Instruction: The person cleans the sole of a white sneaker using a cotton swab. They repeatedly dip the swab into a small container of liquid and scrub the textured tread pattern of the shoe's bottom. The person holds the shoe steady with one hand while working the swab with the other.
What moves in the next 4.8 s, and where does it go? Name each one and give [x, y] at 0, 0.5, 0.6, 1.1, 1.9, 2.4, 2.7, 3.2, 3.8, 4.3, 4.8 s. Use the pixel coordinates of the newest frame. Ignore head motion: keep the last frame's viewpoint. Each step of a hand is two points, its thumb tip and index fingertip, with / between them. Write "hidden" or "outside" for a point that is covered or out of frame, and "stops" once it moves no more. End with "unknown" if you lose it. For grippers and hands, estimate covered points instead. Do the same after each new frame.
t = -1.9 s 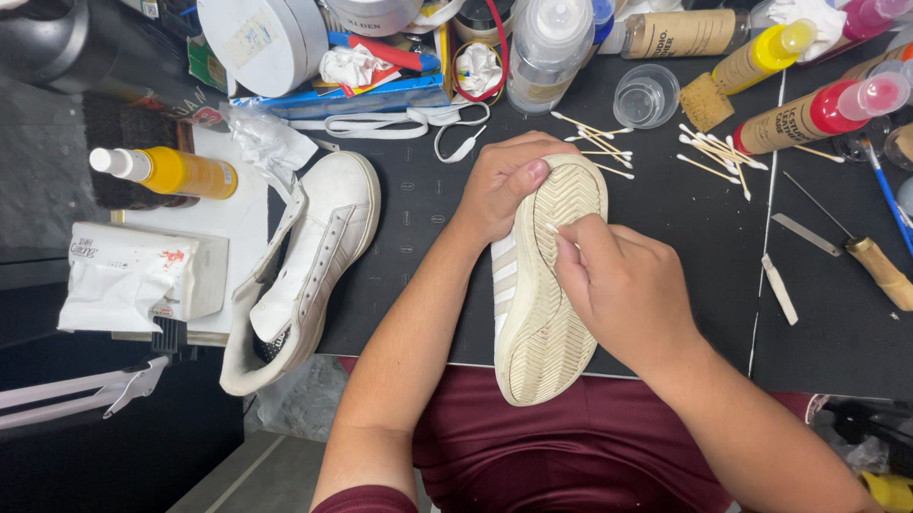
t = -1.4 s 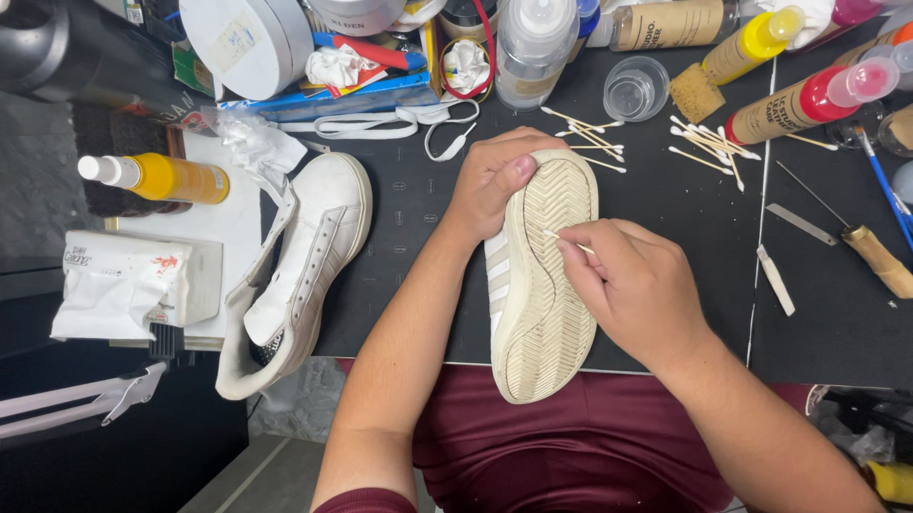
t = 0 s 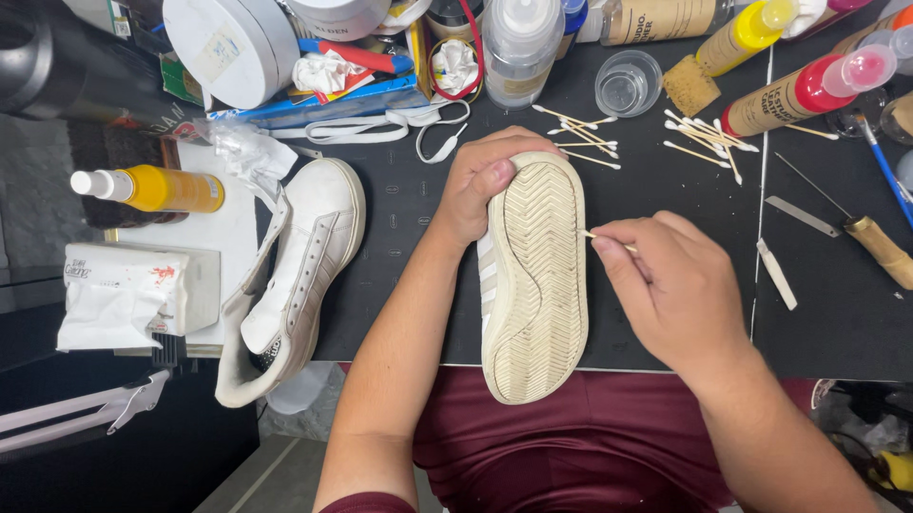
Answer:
wooden cotton swab: [611, 241] [570, 225] [573, 229] [581, 231] [587, 217] [541, 232] [564, 224] [551, 239] [544, 232] [666, 176] [654, 175]
left hand: [507, 167]/[556, 156] [511, 167]/[555, 156] [515, 167]/[553, 156] [522, 165]/[554, 151] [521, 166]/[557, 155] [523, 168]/[558, 157] [525, 167]/[560, 158] [535, 166]/[558, 154] [532, 163]/[556, 148] [499, 166]/[556, 163] [487, 161]/[549, 151]
right hand: [603, 244]/[605, 234] [568, 237]/[576, 233] [571, 244]/[583, 246] [575, 237]/[585, 233] [576, 225]/[585, 208] [551, 250]/[547, 232] [569, 241]/[566, 220] [546, 245]/[553, 234] [536, 240]/[543, 228] [657, 176]/[655, 167] [641, 180]/[648, 177]

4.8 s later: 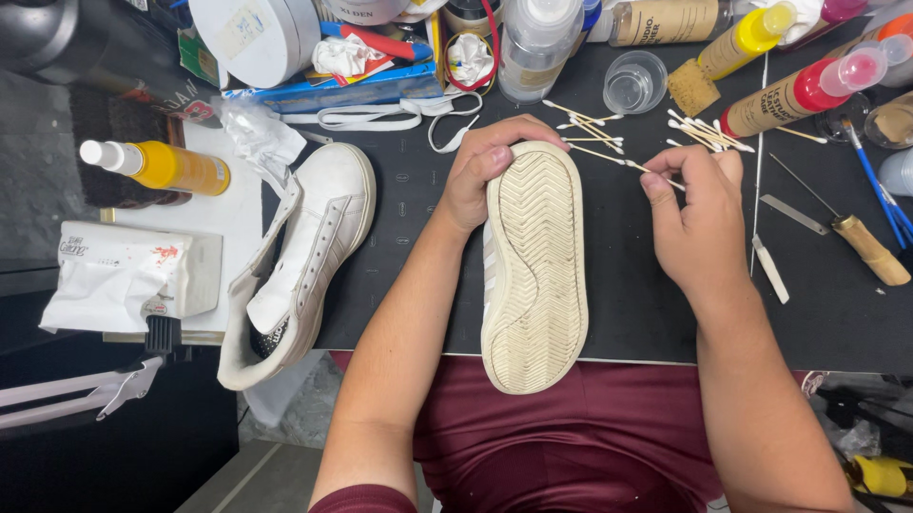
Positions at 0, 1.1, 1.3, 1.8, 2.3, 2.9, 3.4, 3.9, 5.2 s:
wooden cotton swab: [658, 175] [658, 92] [659, 94] [621, 239] [592, 246] [592, 246] [582, 242] [591, 243] hidden
left hand: [500, 154]/[558, 148] [510, 155]/[564, 150] [510, 156]/[564, 151] [509, 157]/[558, 150] [507, 157]/[556, 151] [516, 161]/[561, 153] stops
right hand: [645, 180]/[652, 177] [661, 99]/[671, 98] [660, 101]/[672, 100] [622, 245]/[627, 232] [585, 252]/[585, 236] [584, 254]/[594, 246] [575, 247]/[583, 236] [581, 247]/[590, 241] [686, 159]/[696, 154]

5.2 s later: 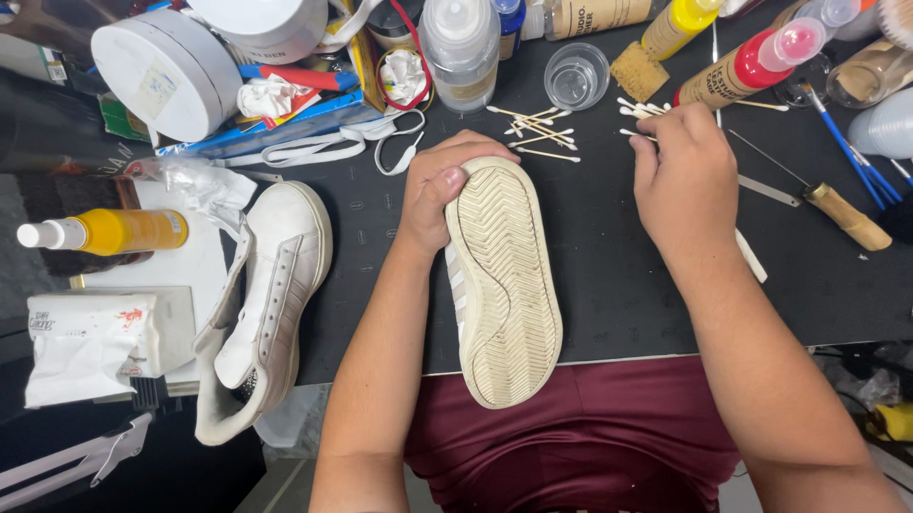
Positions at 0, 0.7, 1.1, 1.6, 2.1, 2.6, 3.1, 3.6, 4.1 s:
wooden cotton swab: [642, 135] [591, 82] [579, 125] [561, 245] [539, 252] [521, 243] [525, 241] [531, 240] [578, 85]
right hand: [635, 142]/[645, 136] [590, 63]/[588, 60] [596, 132]/[620, 136] [563, 250]/[559, 237] [539, 259]/[543, 248] [518, 251]/[524, 240] [526, 249]/[530, 241] [530, 237]/[532, 227] [581, 85]/[590, 90]

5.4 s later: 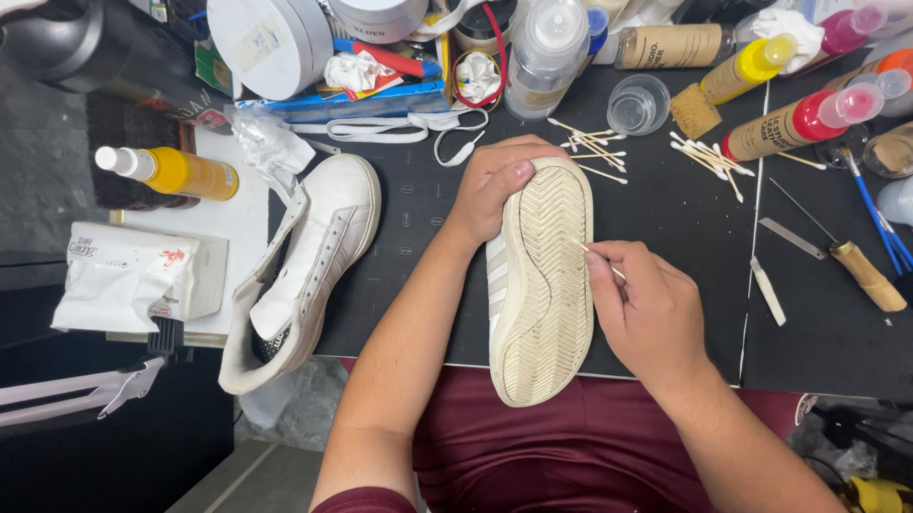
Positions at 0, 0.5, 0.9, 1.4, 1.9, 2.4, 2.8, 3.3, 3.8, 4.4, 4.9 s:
wooden cotton swab: [602, 261] [583, 257] [588, 247] [591, 244] [603, 231] [645, 111] [647, 115] [620, 232] [596, 252] [594, 234] [554, 241]
right hand: [591, 258]/[597, 252] [577, 252]/[587, 248] [580, 247]/[591, 245] [579, 246]/[588, 239] [591, 224]/[592, 221] [642, 112]/[653, 115] [641, 108]/[657, 112] [612, 229]/[613, 220] [584, 248]/[592, 240] [586, 240]/[590, 229] [558, 253]/[564, 242]

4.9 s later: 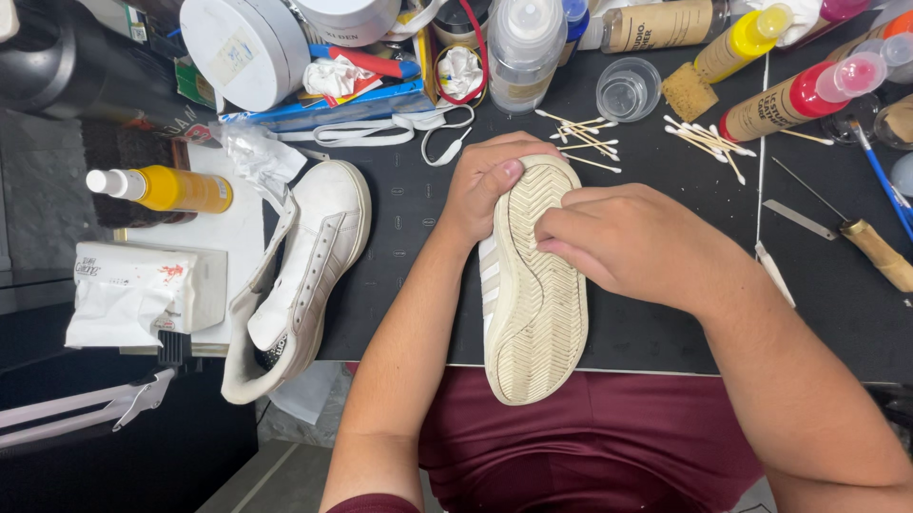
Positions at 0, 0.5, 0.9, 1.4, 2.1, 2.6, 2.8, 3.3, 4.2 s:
wooden cotton swab: [542, 242] [542, 248] [528, 247] [537, 249] [656, 229] [665, 101] [642, 96] [660, 105] [604, 275]
left hand: [518, 164]/[557, 160] [518, 164]/[554, 159] [524, 160]/[555, 158] [529, 163]/[557, 158] [511, 169]/[557, 159] [514, 165]/[570, 160] [511, 166]/[567, 162] [506, 175]/[560, 164] [502, 191]/[555, 159]
right hand: [547, 254]/[553, 242] [546, 258]/[554, 245] [532, 251]/[540, 245] [537, 258]/[544, 254] [646, 222]/[647, 218] [666, 89]/[671, 96] [644, 76]/[658, 85] [648, 93]/[663, 98] [592, 287]/[596, 272]

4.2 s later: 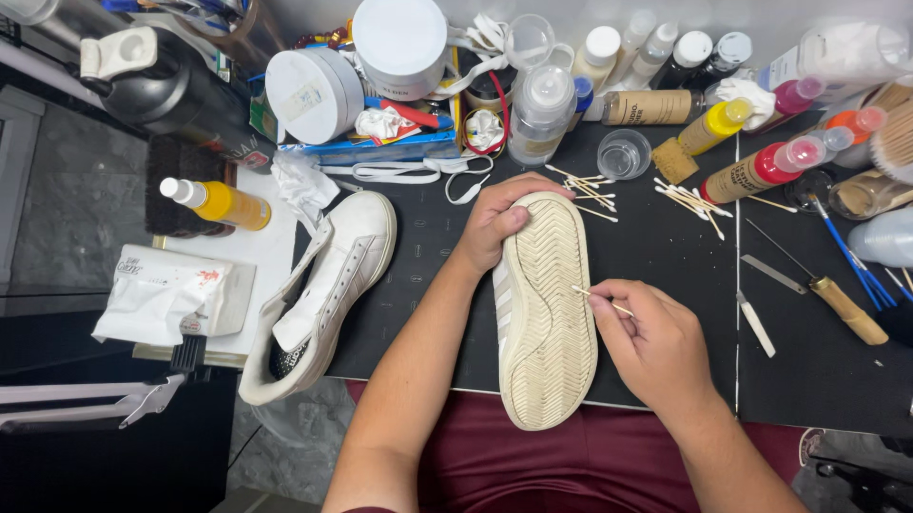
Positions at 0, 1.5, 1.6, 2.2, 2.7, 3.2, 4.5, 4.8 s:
wooden cotton swab: [603, 301] [580, 281] [576, 276] [652, 272] [652, 272] hidden hidden hidden
small white-handled blade: [756, 323] [756, 323] [756, 323] [755, 322] [754, 320] [588, 262] hidden hidden
left hand: [521, 216]/[564, 199] [532, 212]/[566, 202] [532, 212]/[566, 201] [532, 213]/[571, 202] [533, 214]/[570, 204] [542, 205]/[565, 196] stops
right hand: [593, 303]/[597, 292] [582, 289]/[591, 284] [574, 278]/[583, 275] [724, 277]/[725, 258] [756, 322]/[764, 324] [594, 265]/[594, 248] [581, 267]/[577, 239] [585, 273]/[580, 242]

